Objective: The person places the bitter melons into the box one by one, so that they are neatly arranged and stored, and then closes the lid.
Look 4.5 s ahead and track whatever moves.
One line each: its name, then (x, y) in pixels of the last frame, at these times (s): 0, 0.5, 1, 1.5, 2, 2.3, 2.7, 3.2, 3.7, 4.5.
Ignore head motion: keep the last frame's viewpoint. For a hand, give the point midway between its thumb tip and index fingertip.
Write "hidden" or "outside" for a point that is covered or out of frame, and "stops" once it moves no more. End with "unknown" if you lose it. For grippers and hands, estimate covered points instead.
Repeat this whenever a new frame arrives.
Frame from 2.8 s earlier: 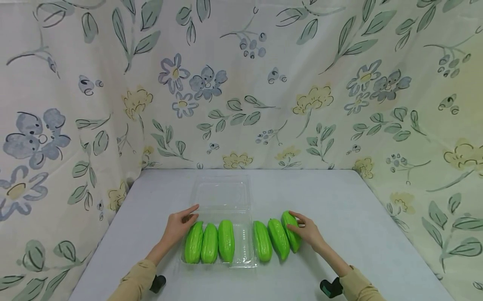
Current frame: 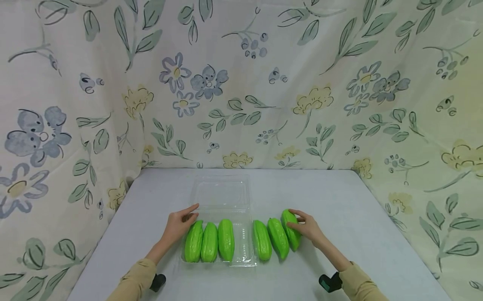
green bitter melon: (291, 230) (293, 220) (296, 212) (299, 208) (299, 206) (296, 207) (293, 209) (288, 212) (284, 213) (276, 214)
right hand: (289, 219) (291, 210) (295, 202) (300, 198) stops

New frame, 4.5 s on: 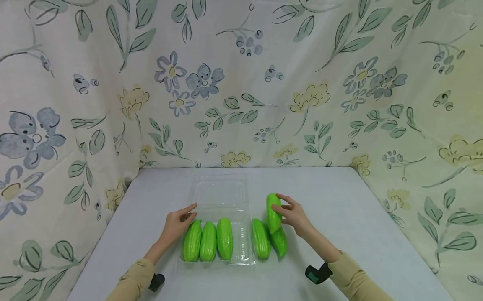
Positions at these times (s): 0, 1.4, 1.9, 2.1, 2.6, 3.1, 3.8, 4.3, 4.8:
green bitter melon: (274, 212) (253, 221) (247, 223) (246, 224) (242, 228) (238, 231) (235, 233) stops
right hand: (275, 201) (253, 210) (247, 211) (245, 212) (241, 214) (237, 219) (232, 223) (231, 227) (232, 228)

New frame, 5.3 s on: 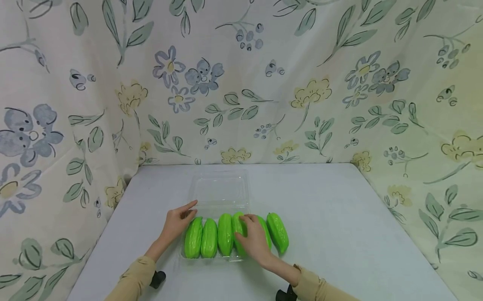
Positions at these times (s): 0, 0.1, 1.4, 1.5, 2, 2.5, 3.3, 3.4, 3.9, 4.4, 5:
right hand: (237, 226) (238, 227) (237, 227) (237, 227) (237, 229) (236, 227) (257, 217) (260, 216) (271, 212) (274, 216) (274, 224)

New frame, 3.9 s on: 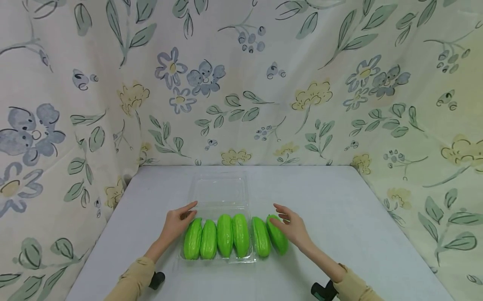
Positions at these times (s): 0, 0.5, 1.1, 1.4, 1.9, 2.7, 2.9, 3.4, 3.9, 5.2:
green bitter melon: (277, 234) (277, 234) (277, 234) (277, 234) (277, 234) (277, 234) (277, 232) (278, 224) (280, 218) (272, 217)
right hand: (272, 213) (274, 217) (274, 226) (275, 227) (275, 227) (274, 227) (275, 225) (277, 216) (280, 210) (271, 208)

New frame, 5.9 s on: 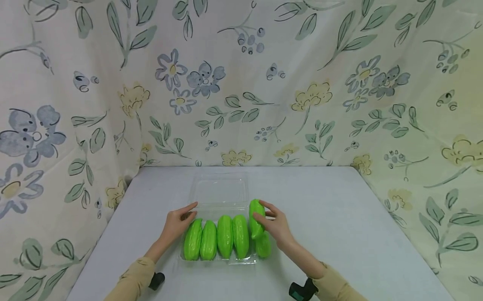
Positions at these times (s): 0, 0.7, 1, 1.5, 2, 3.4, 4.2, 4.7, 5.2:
green bitter melon: (257, 219) (243, 221) (234, 223) (223, 230) (210, 233) (201, 236) stops
right hand: (256, 209) (242, 210) (234, 213) (221, 219) (207, 222) (199, 229) stops

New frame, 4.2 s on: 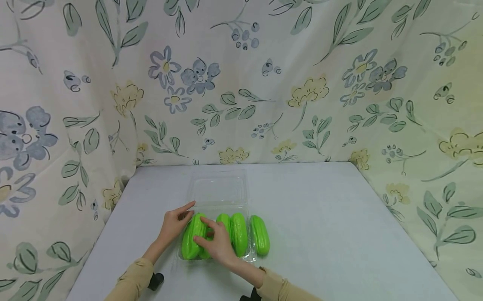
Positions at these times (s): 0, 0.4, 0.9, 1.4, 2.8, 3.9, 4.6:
right hand: (195, 229) (197, 228) (198, 228) (199, 228) (218, 221) (250, 210) (260, 209)

